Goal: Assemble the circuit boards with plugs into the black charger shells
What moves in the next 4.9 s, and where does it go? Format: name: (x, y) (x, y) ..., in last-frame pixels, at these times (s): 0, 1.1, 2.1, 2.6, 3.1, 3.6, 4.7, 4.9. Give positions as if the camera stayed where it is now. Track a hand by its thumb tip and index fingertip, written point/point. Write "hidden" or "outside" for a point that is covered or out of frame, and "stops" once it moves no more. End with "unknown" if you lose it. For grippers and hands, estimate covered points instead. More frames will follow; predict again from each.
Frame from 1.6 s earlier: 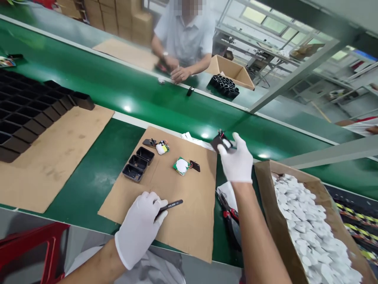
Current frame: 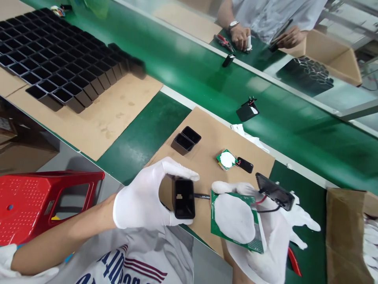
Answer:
black charger shell: (184, 198) (176, 191) (175, 189) (175, 191) (175, 193) (175, 194) (195, 201) (204, 208)
green circuit board with white pad and plug: (236, 220) (195, 205) (184, 199) (182, 194) (185, 197) (186, 200) (205, 195) (215, 203)
left hand: (192, 219)/(191, 178) (171, 181)/(186, 172) (167, 180)/(182, 171) unknown
right hand: (241, 253)/(235, 186) (177, 218)/(203, 192) (170, 209)/(192, 190) (173, 201)/(189, 188) (184, 206)/(195, 188) (185, 207)/(195, 189) (199, 213)/(205, 203) (208, 219)/(218, 211)

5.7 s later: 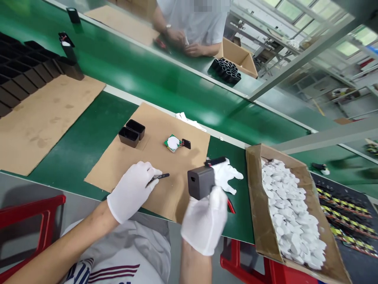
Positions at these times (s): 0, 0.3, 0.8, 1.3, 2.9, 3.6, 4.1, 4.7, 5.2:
black charger shell: (201, 182) (185, 177) (184, 176) (185, 178) (175, 199) (170, 203) (171, 201) (172, 200) (177, 199)
green circuit board with white pad and plug: (214, 166) (189, 173) (188, 174) (190, 176) (184, 207) (178, 208) (178, 208) (169, 199) (184, 193)
black tweezers: (158, 177) (149, 168) (148, 169) (149, 169) (145, 169) stops
left hand: (153, 176)/(159, 176) (146, 168)/(149, 168) (145, 170)/(149, 169) (145, 170)/(148, 169) (160, 204)/(179, 190) unknown
right hand: (200, 191)/(213, 174) (187, 185)/(187, 177) (187, 181)/(189, 170) (189, 187)/(193, 185) (191, 205)/(193, 186) (183, 208)/(193, 192) (184, 208)/(198, 191) (176, 209)/(179, 194) (177, 208)/(192, 189)

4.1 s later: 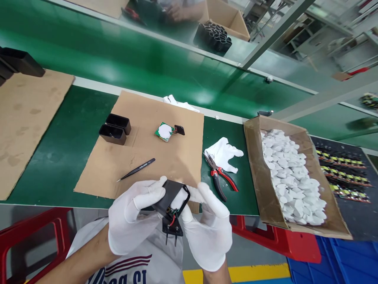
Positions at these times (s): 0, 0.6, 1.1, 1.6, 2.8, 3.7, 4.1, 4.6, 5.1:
black charger shell: (169, 198) (171, 195) (176, 194) (176, 200) (180, 169) (186, 174) (190, 177) (167, 180) (164, 185)
green circuit board with white pad and plug: (178, 204) (168, 194) (183, 185) (181, 195) (182, 163) (190, 159) (195, 157) (177, 169) (175, 184)
left hand: (159, 204)/(166, 191) (180, 202)/(173, 190) (178, 197)/(179, 184) (177, 210)/(176, 191) (137, 176)/(136, 173) (139, 179)/(139, 177) (144, 187)/(142, 175) (160, 180)/(164, 172) (167, 196)/(164, 170)
right hand: (186, 200)/(197, 183) (178, 203)/(176, 190) (178, 202)/(190, 181) (189, 201)/(186, 199) (187, 174)/(185, 165) unknown

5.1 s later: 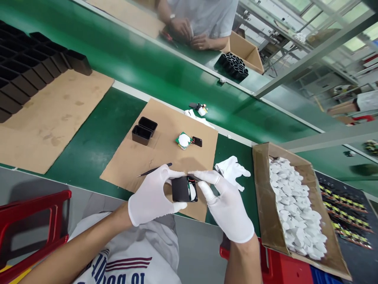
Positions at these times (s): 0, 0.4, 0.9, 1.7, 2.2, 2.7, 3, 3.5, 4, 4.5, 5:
black charger shell: (182, 189) (180, 189) (183, 191) (183, 191) (184, 190) (186, 189) (187, 197) (184, 197) (199, 189) (213, 192) (199, 184)
green circuit board with white pad and plug: (192, 190) (188, 189) (188, 185) (187, 184) (188, 183) (190, 184) (190, 187) (191, 193) (206, 190) (224, 186) (224, 184)
black tweezers: (154, 170) (154, 170) (154, 170) (154, 170) (154, 170) (154, 170) (154, 170) (154, 170) (162, 168) stops
left hand: (181, 200)/(183, 176) (180, 197)/(181, 177) (182, 188)/(180, 189) (179, 187)/(178, 187) (182, 189)/(180, 187) (181, 189)/(182, 188) (180, 192)/(190, 182) (178, 195)/(190, 188) (166, 174)/(167, 165) (164, 174)/(164, 168) (165, 175)/(166, 170)
right hand: (199, 180)/(193, 174) (195, 191)/(195, 186) (187, 194)/(186, 186) (186, 188)/(186, 187) (189, 188)/(188, 186) (188, 190)/(187, 188) (184, 196)/(185, 189) (192, 202)/(187, 191) (208, 199)/(209, 188) (212, 195)/(225, 187) (198, 187)/(202, 178)

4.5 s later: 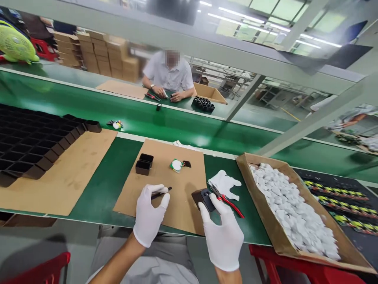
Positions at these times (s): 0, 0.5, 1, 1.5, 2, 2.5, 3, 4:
black charger shell: (204, 200) (195, 198) (199, 199) (211, 203) (206, 193) (189, 167) (178, 133) (168, 128)
green circuit board with white pad and plug: (210, 192) (210, 191) (210, 190) (209, 188) (203, 174) (198, 163) (182, 132) (171, 127)
left hand: (164, 194)/(163, 189) (165, 194)/(165, 190) (164, 194)/(166, 190) (163, 194)/(165, 191) (166, 197)/(168, 192) (183, 174)/(189, 157) (182, 143)/(181, 132) (175, 134)/(169, 127)
right hand: (203, 202)/(211, 193) (194, 201)/(195, 192) (201, 201)/(205, 195) (210, 210)/(207, 191) (193, 206)/(192, 194) (184, 166)/(199, 158) (185, 122)/(188, 127) (174, 132)/(173, 129)

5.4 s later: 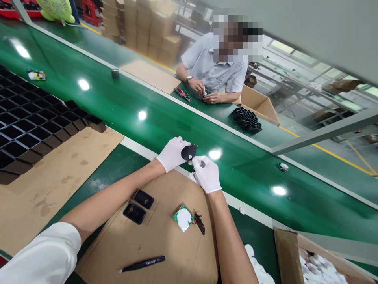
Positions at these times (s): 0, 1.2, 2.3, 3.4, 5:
black charger shell: (187, 153) (188, 152) (231, 237) (230, 251) (213, 193)
green circuit board with white pad and plug: (191, 152) (192, 151) (241, 249) (251, 279) (221, 200)
black tweezers: (143, 264) (143, 264) outside outside (248, 241)
left hand: (189, 155)/(189, 146) (189, 155)/(190, 146) (236, 246)/(258, 236) (243, 264)/(274, 262) (213, 207)/(228, 192)
right hand: (191, 158)/(192, 158) (224, 183)/(224, 185) outside outside (253, 241)/(245, 223)

